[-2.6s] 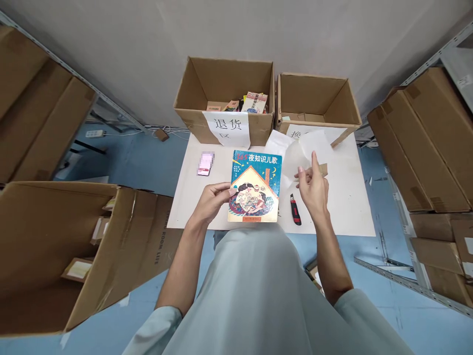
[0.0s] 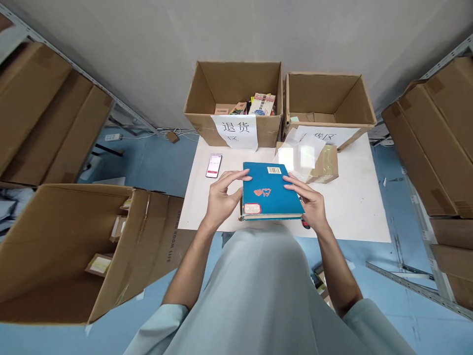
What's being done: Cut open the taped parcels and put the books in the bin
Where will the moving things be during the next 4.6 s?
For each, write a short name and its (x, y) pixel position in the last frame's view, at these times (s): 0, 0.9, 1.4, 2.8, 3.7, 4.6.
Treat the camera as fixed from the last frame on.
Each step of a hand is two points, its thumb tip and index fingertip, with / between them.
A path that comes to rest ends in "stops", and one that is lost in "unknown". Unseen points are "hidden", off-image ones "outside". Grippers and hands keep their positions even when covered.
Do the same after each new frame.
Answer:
blue and cream children's book: (269, 190) (279, 187) (266, 187) hidden hidden hidden
translucent plastic book sleeve: (302, 155) (302, 155) (302, 155) (286, 163) (265, 205) (261, 199)
left hand: (249, 185)/(249, 172) (256, 189)/(253, 180) (243, 181)/(251, 189) (275, 177)/(279, 163) (254, 210)/(260, 207) (241, 200)/(239, 200)
right hand: (289, 195)/(283, 188) (285, 194)/(288, 191) (297, 187)/(282, 195) (286, 172)/(285, 174) (266, 209)/(262, 202) (285, 205)/(283, 203)

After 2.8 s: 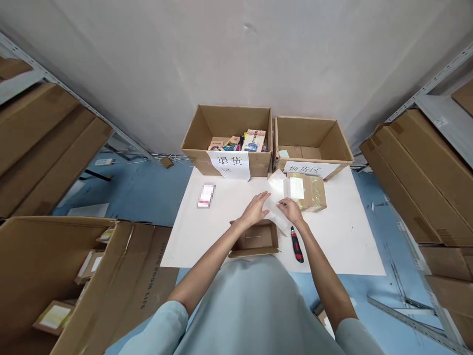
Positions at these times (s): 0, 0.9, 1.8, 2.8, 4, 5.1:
translucent plastic book sleeve: (277, 199) (257, 244) (253, 236) outside hidden hidden
small open cardboard box: (254, 239) (254, 239) (254, 234) outside hidden hidden
taped cardboard parcel with white label: (278, 191) (278, 191) (278, 191) (278, 191) (278, 191) (277, 205)
left hand: (267, 210)/(271, 196) (247, 245)/(252, 242) (233, 235)/(232, 233) outside/(333, 345) (290, 249)/(285, 248) (270, 213)/(276, 197)
right hand: (278, 204)/(277, 205) (259, 245)/(254, 238) (278, 240)/(276, 235) outside (301, 225)/(298, 228) (277, 230)/(277, 227)

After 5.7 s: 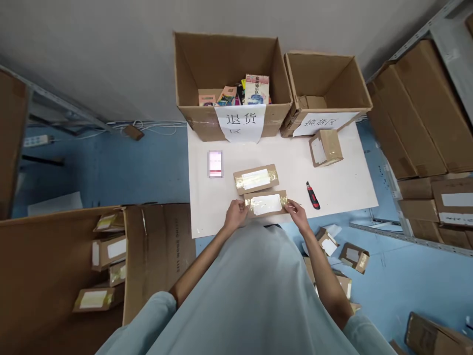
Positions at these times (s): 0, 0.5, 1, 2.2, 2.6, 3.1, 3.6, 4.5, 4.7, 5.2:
taped cardboard parcel with white label: (265, 203) (263, 208) (262, 205) (271, 204) (275, 206) (275, 206) (281, 202) stops
taped cardboard parcel with two white labels: (256, 178) (254, 179) (258, 176) (274, 176) (293, 183) (336, 195) (333, 181) (321, 162) (316, 159) (313, 164)
white strip of wrapping: hidden (262, 192) (266, 187) hidden (283, 188) (316, 199) (320, 181) (305, 171) (307, 174) (298, 169)
left hand: (248, 205)/(245, 204) (247, 195)/(241, 191) (251, 190)/(246, 179) (269, 190)/(248, 183) (274, 191)/(254, 183) (275, 191)/(257, 182) (284, 183)/(276, 176) (302, 175)/(300, 172) (309, 180)/(303, 175) (300, 175)/(293, 170)
right hand: (285, 204)/(285, 202) (270, 194)/(272, 182) unknown

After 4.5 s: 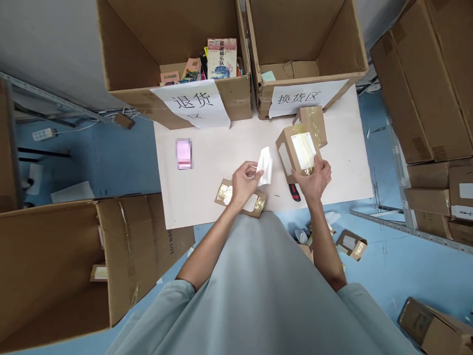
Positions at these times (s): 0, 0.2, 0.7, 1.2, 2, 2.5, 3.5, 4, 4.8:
white strip of wrapping: (265, 166) (264, 170) (253, 164) (248, 174) (251, 185) (249, 190) (257, 199) (407, 339) hidden
left hand: (260, 171)/(258, 167) (265, 177)/(260, 171) (253, 172)/(249, 165) (247, 184)/(246, 176) (245, 198)/(242, 187) (246, 202)/(240, 189) (248, 201)/(253, 190) (322, 240)/(329, 238) (234, 185)/(231, 175)
right hand: (293, 170)/(314, 155) (293, 162)/(313, 148) (265, 164)/(267, 157) (250, 180)/(260, 168) (253, 194)/(258, 186) (248, 203)/(253, 195) (262, 200)/(269, 195) (363, 301)/(380, 303) (277, 216)/(279, 210)

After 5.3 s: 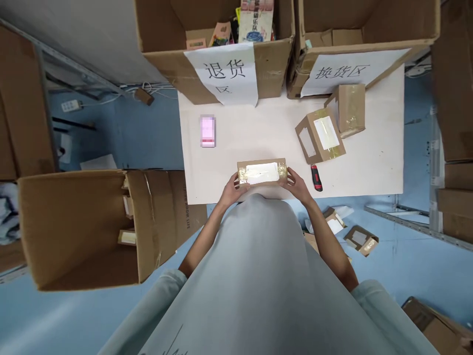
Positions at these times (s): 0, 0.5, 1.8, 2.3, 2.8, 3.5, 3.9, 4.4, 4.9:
taped cardboard parcel with white label: (262, 173) (264, 170) (260, 169) (262, 170) (260, 165) (266, 168) (273, 168) (254, 171) (253, 169)
left hand: (251, 187)/(242, 171) (246, 181)/(242, 171) (242, 177)/(238, 167) (243, 186)/(241, 173) (239, 172)/(240, 171) (250, 180)/(247, 171) (261, 184)/(262, 174) (235, 181)/(236, 173) (240, 179)/(231, 173)
right hand: (278, 184)/(284, 166) (283, 178)/(281, 170) (284, 171)/(283, 164) (280, 181)/(280, 171) (284, 167)/(280, 168) (287, 178)/(290, 175) (296, 176)/(297, 175) (265, 187)/(267, 178) (269, 184)/(274, 175)

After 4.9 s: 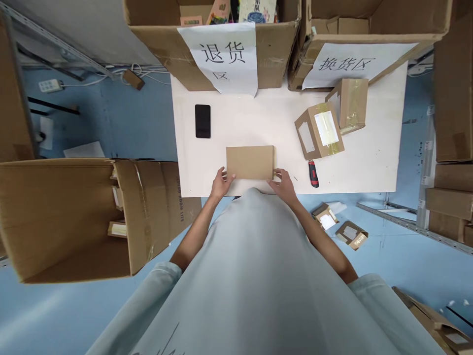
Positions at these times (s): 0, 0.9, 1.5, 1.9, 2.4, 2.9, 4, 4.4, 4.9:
taped cardboard parcel with two white labels: (319, 131) (319, 131) (325, 116) (324, 106) stops
red and black utility knife: (313, 174) (313, 174) (313, 172) (312, 171) (305, 162) (299, 163) (257, 168) (245, 169) (244, 168)
left hand: (237, 173)/(227, 166) (242, 166)/(234, 156) (318, 136)/(317, 127) (299, 129)/(300, 122) (217, 135)/(214, 127) (211, 121)/(206, 110) (234, 170)/(237, 159) stops
right hand: (267, 179)/(272, 169) (292, 169)/(290, 165) (318, 142)/(316, 140) (309, 156)/(315, 151) (303, 169)/(306, 163) (294, 164)/(303, 158) (253, 170)/(256, 163) (243, 171)/(245, 166) (245, 170)/(245, 165)

